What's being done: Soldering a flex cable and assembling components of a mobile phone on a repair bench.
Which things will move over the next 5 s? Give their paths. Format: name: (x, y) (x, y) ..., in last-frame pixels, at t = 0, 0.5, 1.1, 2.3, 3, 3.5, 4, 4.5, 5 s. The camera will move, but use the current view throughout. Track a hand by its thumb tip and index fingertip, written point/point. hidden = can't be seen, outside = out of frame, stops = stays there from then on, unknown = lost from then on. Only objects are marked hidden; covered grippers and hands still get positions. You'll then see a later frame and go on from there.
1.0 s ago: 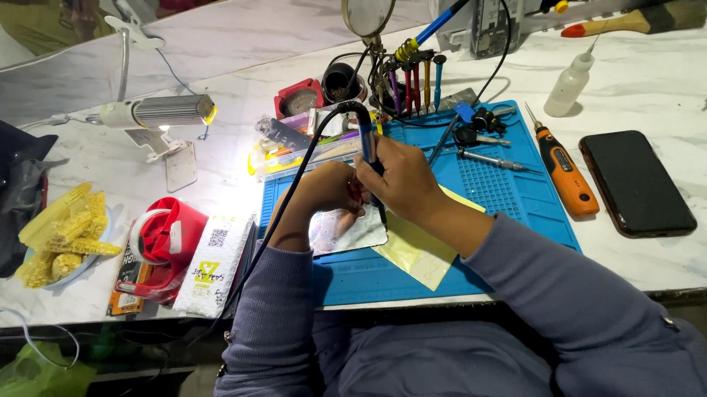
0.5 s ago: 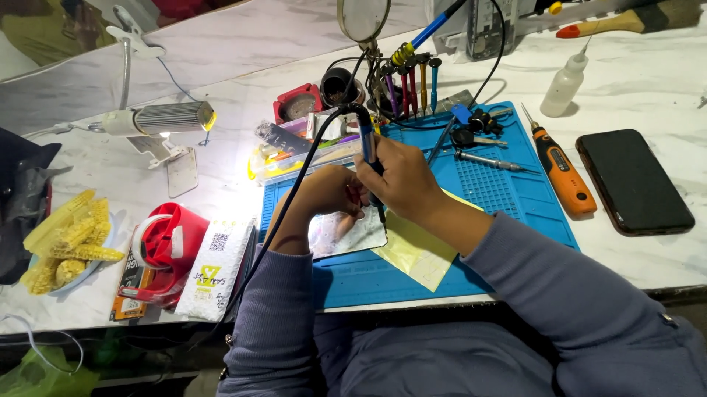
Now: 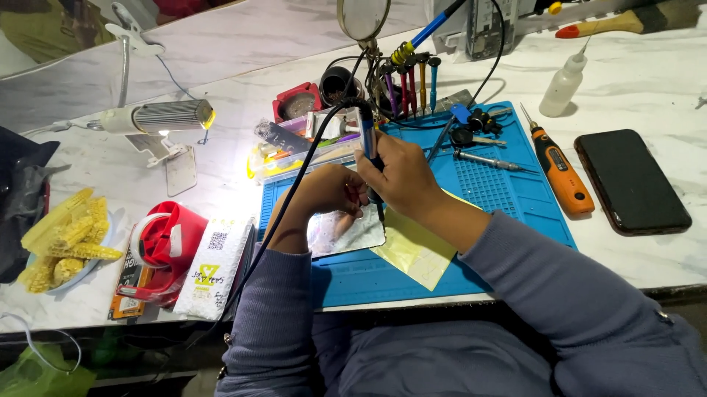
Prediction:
right hand: (357, 149)/(372, 167) (358, 147)/(376, 163) (360, 146)/(376, 162) (364, 143)/(376, 156) (363, 142)/(374, 155) (364, 142)/(375, 155) (367, 141)/(376, 151) stops

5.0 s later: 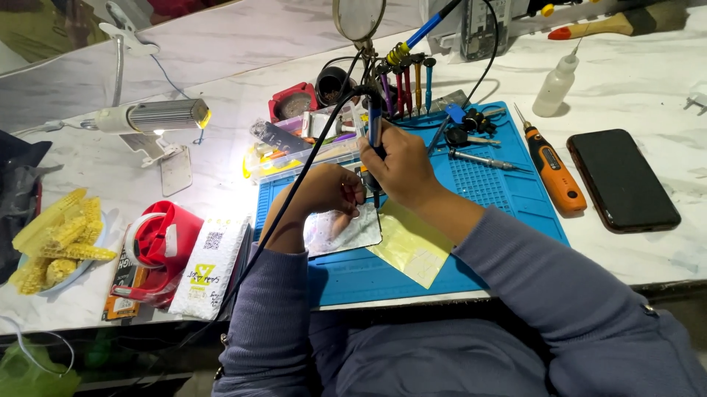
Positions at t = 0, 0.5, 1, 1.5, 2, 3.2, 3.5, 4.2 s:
right hand: (362, 140)/(372, 148) (364, 140)/(373, 149) (365, 139)/(372, 149) (364, 139)/(372, 149) (362, 141)/(371, 150) (357, 142)/(372, 159) stops

